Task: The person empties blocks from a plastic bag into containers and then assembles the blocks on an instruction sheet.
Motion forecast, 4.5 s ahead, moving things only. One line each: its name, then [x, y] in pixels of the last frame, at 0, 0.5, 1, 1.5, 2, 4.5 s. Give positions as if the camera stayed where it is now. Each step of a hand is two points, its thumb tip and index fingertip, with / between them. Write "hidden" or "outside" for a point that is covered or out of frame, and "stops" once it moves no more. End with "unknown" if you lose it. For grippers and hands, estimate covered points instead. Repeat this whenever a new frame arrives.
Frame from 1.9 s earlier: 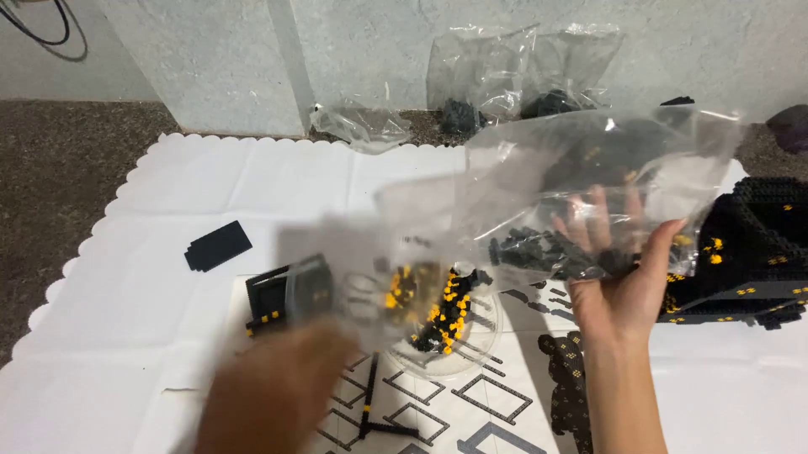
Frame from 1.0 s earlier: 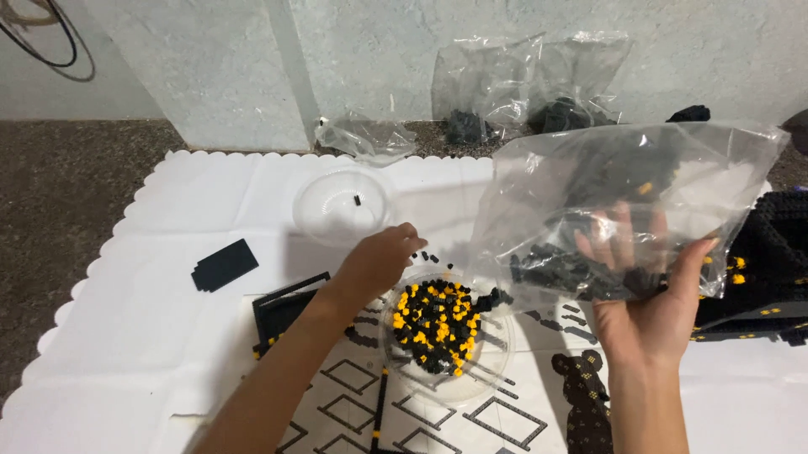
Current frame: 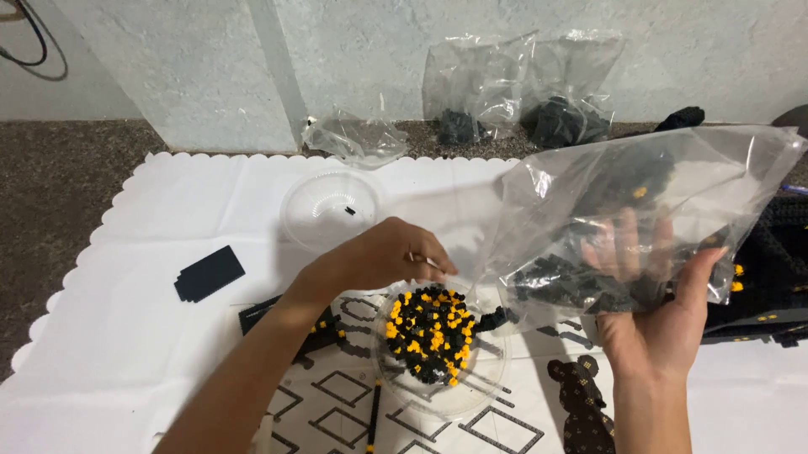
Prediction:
large clear plastic bag: [635, 221] [632, 220] [641, 222] [643, 237] [651, 229] [640, 239]
clear bowl of black and yellow blocks: [437, 343] [437, 343] [440, 345] [454, 248] [447, 235] [447, 235]
pile of black blocks: [568, 284] [567, 283] [574, 283] [596, 298] [575, 291] [584, 294]
left hand: [435, 273]/[451, 275] [444, 268]/[454, 266] [414, 318]/[436, 290] [415, 217]/[410, 230] [435, 155]/[448, 149] outside
right hand: [718, 250]/[662, 214] [723, 252]/[665, 219] [732, 256]/[675, 219] [756, 270]/[709, 215] [737, 254]/[690, 219] [745, 284]/[685, 246]

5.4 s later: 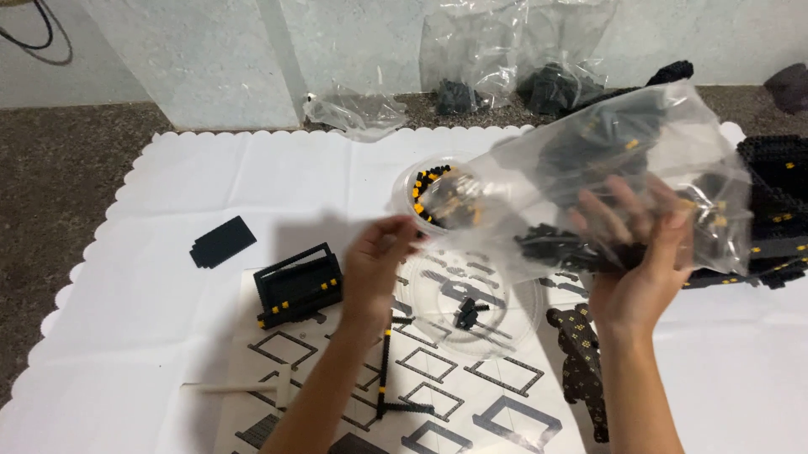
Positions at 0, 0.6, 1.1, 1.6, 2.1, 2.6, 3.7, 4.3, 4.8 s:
large clear plastic bag: [593, 189] [572, 203] [565, 188] [558, 213] [555, 197] [563, 188] [591, 128] [651, 164] [525, 171]
pile of black blocks: [568, 248] [539, 264] [504, 274] [477, 316] stops
left hand: [414, 231]/[412, 223] [321, 222]/[324, 210] [437, 289]/[441, 240] [451, 293]/[458, 279] [443, 284]/[446, 270] [448, 285]/[450, 275] [551, 337]/[556, 323] [636, 415]/[623, 404] [445, 263]/[388, 238]
right hand: [677, 210]/[646, 179] [639, 216]/[601, 199] [625, 184]/[599, 172] [645, 190]/[618, 187] [636, 196]/[591, 177] [650, 288]/[571, 230] [588, 222]/[584, 198] [650, 249]/[643, 226] [537, 246]/[530, 232]

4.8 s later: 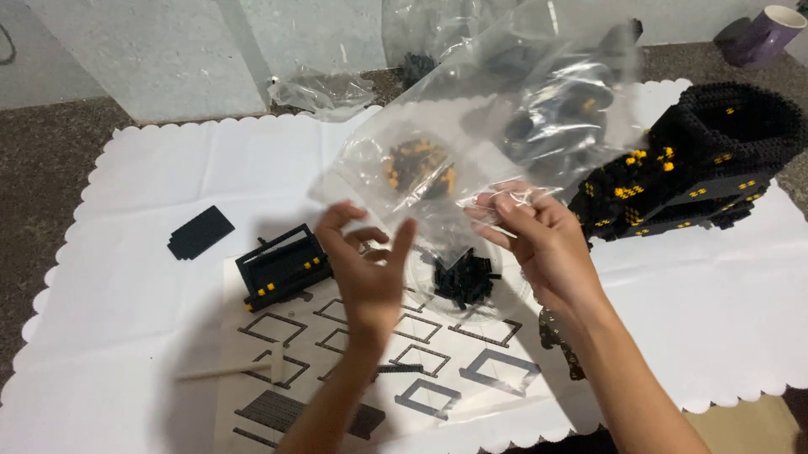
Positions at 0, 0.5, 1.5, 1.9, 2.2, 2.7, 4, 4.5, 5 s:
large clear plastic bag: [486, 132] [396, 135] [390, 133] [362, 153] [362, 136] [365, 136] hidden [332, 127] [332, 127]
clear plastic bowl: [452, 265] [452, 265] [452, 265] [452, 265] [452, 265] [452, 265] [452, 265] [452, 265] [408, 246]
pile of black blocks: [463, 277] [463, 277] [463, 277] [463, 277] [463, 277] [463, 277] [463, 277] [463, 277] [414, 260]
left hand: [418, 225]/[364, 208] [344, 208]/[337, 202] [348, 216]/[340, 213] [401, 238]/[377, 229] [404, 241]/[395, 234] [411, 256]/[416, 253] unknown
right hand: [503, 202]/[497, 191] [503, 285]/[487, 273] [472, 272]/[461, 256] [441, 242]/[456, 223] [447, 237]/[467, 224] [443, 225]/[456, 213] [514, 194]/[510, 188] [485, 204]/[491, 197] [470, 216]/[464, 206]

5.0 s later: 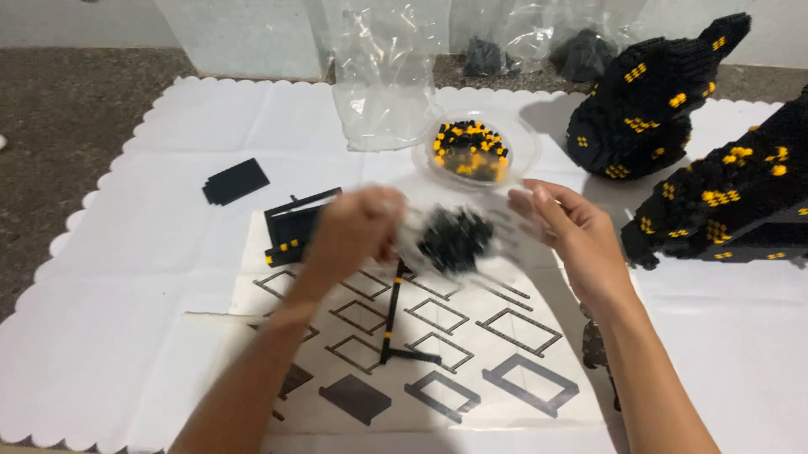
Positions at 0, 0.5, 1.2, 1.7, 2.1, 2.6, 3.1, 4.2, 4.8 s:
clear plastic bowl: [452, 221] [333, 136] [354, 159] stops
thin black and yellow block frame: [393, 313] [393, 313] [426, 296] [450, 311] [451, 306] [450, 301] [450, 276] [464, 227] [485, 252]
pile of black blocks: [454, 240] [344, 154] [363, 173] stops
small black block: hidden hidden hidden hidden hidden [366, 201] [388, 252] [381, 223] [401, 237]
left hand: [399, 202]/[404, 203] [312, 154]/[281, 144] [368, 173]/[359, 172] [362, 180]/[361, 173] [376, 167]/[357, 168] [376, 212]/[376, 192] [396, 267]/[392, 258] [391, 234]/[393, 224] [414, 246]/[414, 233]
right hand: [529, 194]/[521, 187] [408, 329]/[409, 267] [436, 321]/[419, 281] [464, 309]/[439, 291] [466, 308]/[444, 291] [465, 307]/[450, 294] [462, 288]/[444, 274] [461, 260]/[454, 239] [444, 271]/[439, 261]

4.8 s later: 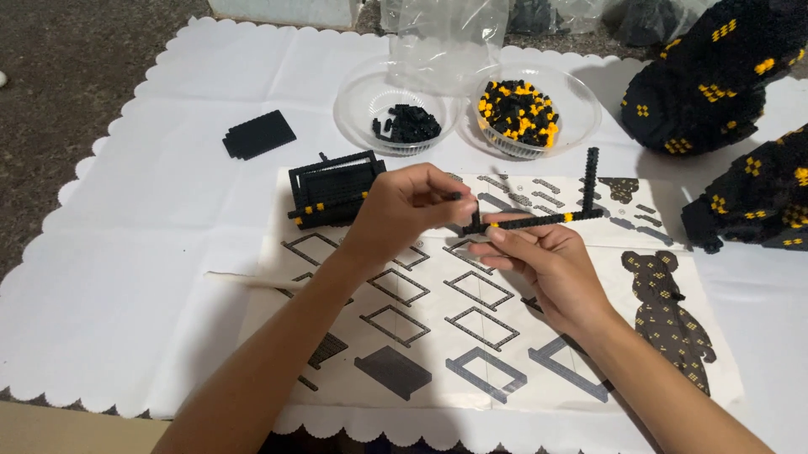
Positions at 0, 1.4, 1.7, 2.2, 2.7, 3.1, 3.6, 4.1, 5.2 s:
thin black and yellow block frame: [533, 222] [530, 221] [529, 222] [525, 225] [527, 225] [527, 223] [527, 225] [525, 226] [520, 234]
small black block: [454, 197] [452, 177] [454, 180] [466, 200] [465, 203] [463, 201] [465, 200] [463, 199] [451, 208]
left hand: [471, 207]/[469, 194] [460, 190]/[457, 171] [462, 193]/[458, 175] [464, 200]/[462, 183] [465, 200]/[464, 184] [466, 199]/[464, 184] [467, 201]/[465, 183] [466, 202]/[465, 186] [457, 224]/[454, 199]
right hand: [495, 238]/[485, 228] [493, 232]/[487, 240] [492, 233]/[487, 242] [490, 238]/[485, 244] [489, 238]/[486, 246] [488, 239]/[483, 240] [490, 240]/[484, 245] [490, 241]/[483, 246] [481, 252]/[474, 243]

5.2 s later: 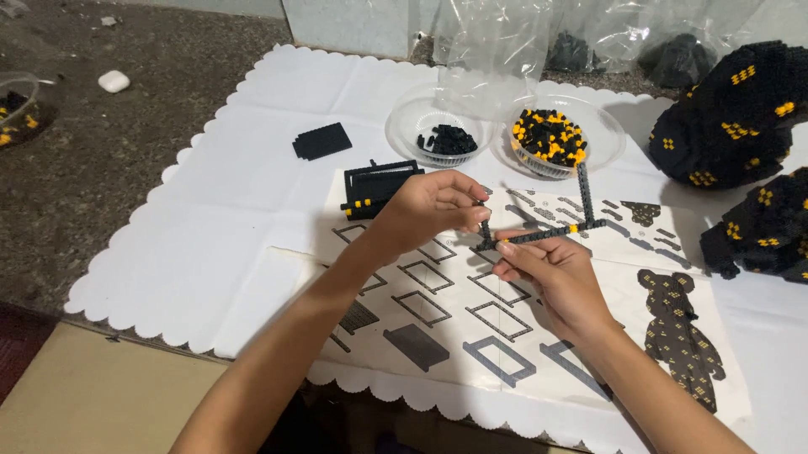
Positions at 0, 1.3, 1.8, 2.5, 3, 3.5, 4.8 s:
thin black and yellow block frame: [539, 235] [533, 238] [534, 240] [536, 242] [534, 240] [516, 260] [486, 307]
small white mallet: [300, 256] [300, 256] [300, 256] [300, 256] [300, 256] [300, 256] [449, 266]
small black block: [480, 206] [480, 211] [479, 211] [475, 212] [481, 208] [475, 223] hidden
left hand: [484, 218]/[483, 200] [480, 221]/[484, 208] [479, 225]/[483, 202] [476, 228]/[479, 197] [474, 233]/[482, 200] [476, 235]/[482, 218] [438, 278]/[451, 275]
right hand: [503, 249]/[498, 243] [493, 253]/[492, 250] [495, 260]/[495, 238] [496, 256]/[491, 245] [496, 246]/[490, 245] [492, 298]/[477, 297] [458, 314]/[457, 249]

